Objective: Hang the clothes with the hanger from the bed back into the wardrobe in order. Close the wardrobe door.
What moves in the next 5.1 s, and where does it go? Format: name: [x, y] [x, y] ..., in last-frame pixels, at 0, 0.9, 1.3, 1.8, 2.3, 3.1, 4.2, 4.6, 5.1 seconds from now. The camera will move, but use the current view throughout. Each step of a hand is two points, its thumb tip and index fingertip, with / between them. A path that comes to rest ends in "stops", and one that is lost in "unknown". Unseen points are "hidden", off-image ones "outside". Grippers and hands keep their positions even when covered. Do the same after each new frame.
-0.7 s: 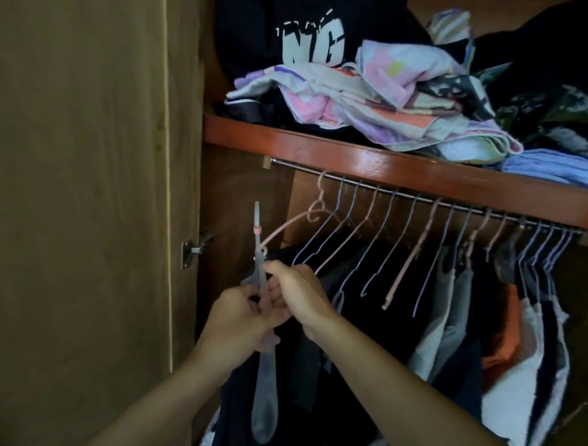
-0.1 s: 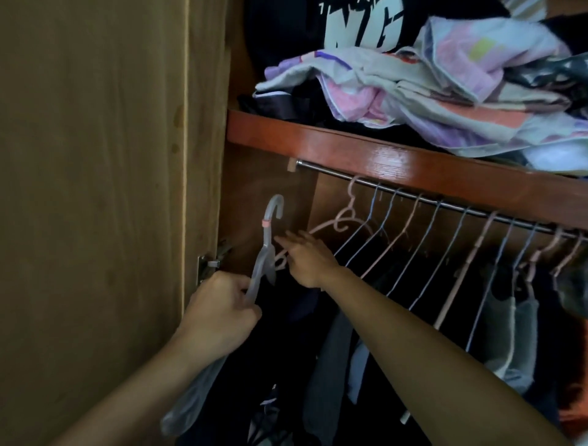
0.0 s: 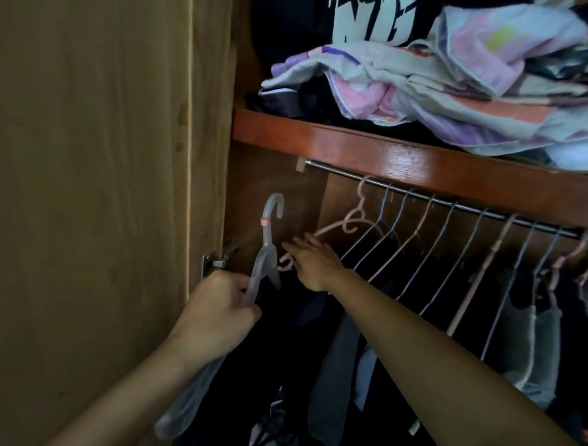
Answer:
clear plastic hanger with dark garment: [259, 276] [307, 243] [324, 219] [323, 221] [322, 219] [331, 253] hidden hidden hidden
pink hanger with navy garment: [347, 223] [354, 247] [355, 241] [350, 236] [343, 228] [387, 270] hidden hidden hidden
red-brown wardrobe door with sticker: [106, 221] [106, 221] [106, 221] [106, 221] [106, 221] [106, 221] [136, 149] [149, 161] [290, 205]
left hand: [252, 309]/[267, 313] [293, 261]/[300, 264] [319, 222]/[326, 222] [321, 229]/[329, 225] [319, 234]/[323, 221] [275, 383]/[254, 301] outside outside outside
right hand: [297, 265]/[284, 239] [347, 283]/[335, 282] [345, 284]/[336, 281] [337, 281]/[327, 277] [333, 271]/[321, 255] [324, 353]/[296, 299] outside unknown

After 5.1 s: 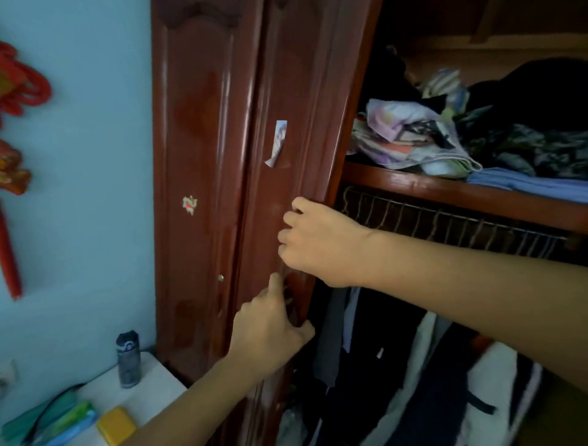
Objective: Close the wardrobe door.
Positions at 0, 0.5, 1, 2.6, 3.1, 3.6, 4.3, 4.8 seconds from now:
red-brown wardrobe door with sticker: [294, 198] [322, 204] [319, 211] hidden hidden [327, 179] stops
plain red-brown wardrobe door: hidden hidden hidden outside outside outside [521, 238] [529, 227]
left hand: [311, 316]/[288, 288] [384, 283]/[346, 260] [384, 282]/[353, 257] unknown
right hand: [303, 258]/[287, 248] [370, 234]/[365, 236] [384, 228]/[366, 228] outside outside [462, 414]/[533, 398] [381, 284]/[429, 286] [382, 265]/[426, 267]

